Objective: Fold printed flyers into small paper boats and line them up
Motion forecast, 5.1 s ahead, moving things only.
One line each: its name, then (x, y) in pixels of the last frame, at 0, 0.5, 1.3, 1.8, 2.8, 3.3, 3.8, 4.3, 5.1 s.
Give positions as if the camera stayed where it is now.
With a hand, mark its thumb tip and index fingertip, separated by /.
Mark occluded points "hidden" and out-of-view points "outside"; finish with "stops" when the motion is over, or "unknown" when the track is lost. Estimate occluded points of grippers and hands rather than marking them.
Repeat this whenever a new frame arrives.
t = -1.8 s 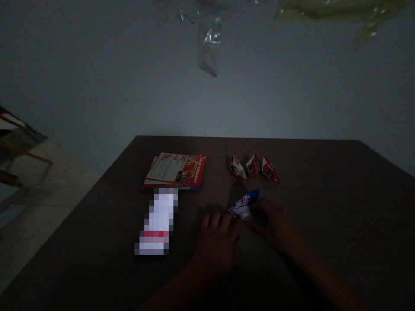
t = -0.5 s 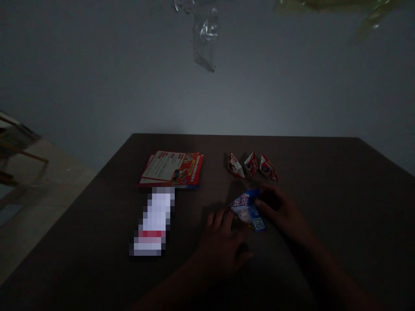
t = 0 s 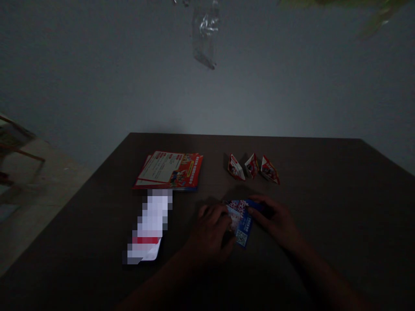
partly folded colorful flyer: (241, 220) (241, 218) (238, 218) (235, 218) (234, 218) stops
left hand: (234, 239)/(235, 226) (230, 233)/(235, 226) (223, 234)/(236, 222) (222, 231)/(235, 219) (234, 233)/(235, 219) (233, 234)/(236, 217) (236, 237)/(234, 212) (238, 241)/(237, 213) (238, 245)/(233, 215)
right hand: (249, 209)/(248, 200) (252, 209)/(247, 195) (251, 210)/(245, 205) (251, 219)/(239, 214) (245, 232)/(240, 215) (243, 226)/(235, 212) (241, 227)/(231, 210) (239, 229)/(231, 207) (235, 226)/(227, 201)

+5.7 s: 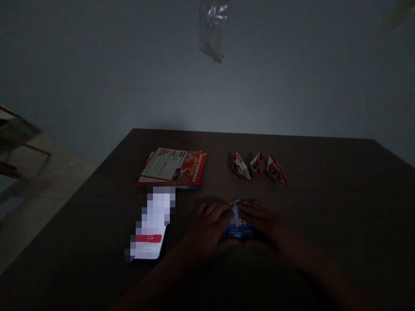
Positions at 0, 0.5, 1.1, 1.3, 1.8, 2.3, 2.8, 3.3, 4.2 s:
left hand: (241, 243)/(239, 214) (237, 237)/(240, 222) (234, 233)/(235, 221) (233, 230)/(235, 219) (237, 238)/(237, 219) (231, 228)/(236, 222) (235, 228)/(234, 229) (234, 226)/(232, 220) (219, 222)/(212, 223)
right hand: (249, 242)/(236, 213) (249, 237)/(237, 224) (259, 237)/(244, 233) (257, 235)/(244, 232) (258, 227)/(255, 236) (251, 229)/(246, 224) (247, 229)/(243, 230) (241, 223)/(240, 219) (252, 220)/(252, 209)

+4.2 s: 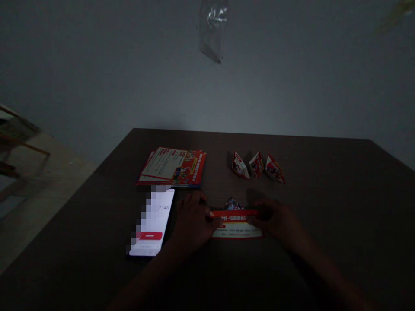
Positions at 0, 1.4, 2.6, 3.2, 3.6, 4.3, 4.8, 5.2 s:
partly folded colorful flyer: (235, 221) (239, 216) (251, 205) (243, 199) (250, 214) (241, 220) stops
left hand: (218, 220)/(211, 221) (235, 245)/(234, 241) (239, 252)/(247, 213) (236, 248)/(242, 209) (220, 219)/(223, 198) (232, 238)/(240, 212) stops
right hand: (250, 218)/(251, 207) (257, 207)/(257, 200) (258, 210)/(252, 206) (265, 205)/(262, 203) (263, 202)/(259, 197) (252, 215)/(246, 201) (255, 223)/(243, 200) (249, 231)/(240, 204)

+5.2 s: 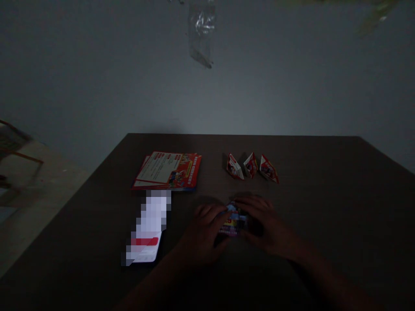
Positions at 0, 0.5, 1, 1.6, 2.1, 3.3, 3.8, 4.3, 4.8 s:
partly folded colorful flyer: (233, 221) (232, 225) (231, 230) (229, 230) (230, 230) (230, 232) (229, 232) (229, 232) (233, 229)
left hand: (227, 240)/(234, 215) (216, 221)/(220, 209) (216, 219)/(218, 214) (216, 221)/(220, 217) (218, 223)/(222, 220) (221, 230)/(229, 226) (221, 229)/(229, 229) (222, 227)/(222, 228) (222, 227)/(221, 226)
right hand: (244, 232)/(234, 206) (244, 225)/(236, 216) (240, 231)/(234, 222) (239, 230)/(233, 222) (238, 229)/(230, 221) (235, 232)/(228, 226) (236, 232)/(224, 229) (238, 232)/(223, 229) (238, 227)/(236, 204)

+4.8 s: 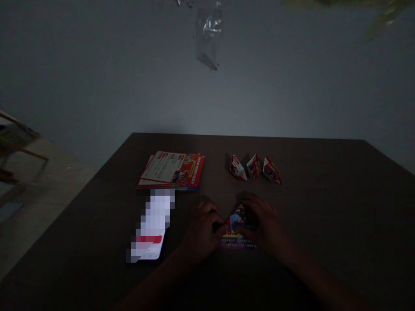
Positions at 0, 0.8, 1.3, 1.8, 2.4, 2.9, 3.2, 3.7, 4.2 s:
partly folded colorful flyer: (237, 229) (238, 232) (238, 230) (240, 232) (237, 218) (236, 218) stops
left hand: (226, 227)/(225, 226) (231, 227)/(233, 233) (230, 227)/(233, 232) (230, 229)/(231, 230) (222, 217)/(225, 220) (223, 214)/(226, 223) (223, 213)/(230, 214) stops
right hand: (241, 227)/(240, 204) (245, 225)/(245, 215) (244, 224)/(243, 208) (242, 221)/(245, 204) (251, 212)/(253, 202) (248, 215)/(248, 215) (247, 214)/(245, 210) (249, 215)/(253, 213) (252, 216)/(247, 211)

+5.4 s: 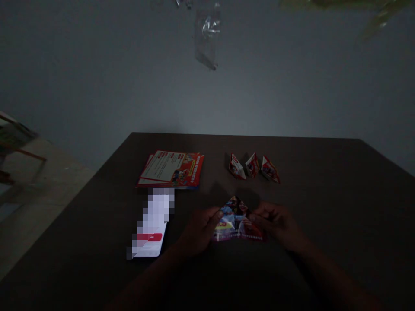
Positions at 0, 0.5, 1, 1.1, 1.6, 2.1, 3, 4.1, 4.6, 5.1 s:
partly folded colorful flyer: (237, 221) (236, 220) (236, 219) (236, 218) (236, 214) (232, 214) (230, 212) (231, 208) stops
left hand: (223, 212)/(226, 224) (220, 209)/(221, 222) (220, 209)/(223, 221) (220, 209)/(223, 221) (214, 206)/(215, 197) (231, 238)/(233, 212) (218, 227)/(227, 208) (223, 216)/(228, 214) (224, 213)/(224, 195) (223, 215)/(223, 195)
right hand: (250, 217)/(255, 225) (251, 215)/(255, 221) (250, 213)/(253, 222) (250, 213)/(252, 221) (250, 207)/(250, 218) (248, 235)/(242, 215) (250, 225)/(239, 219) (245, 216)/(240, 215) (239, 213)/(241, 205) (242, 214)/(243, 200)

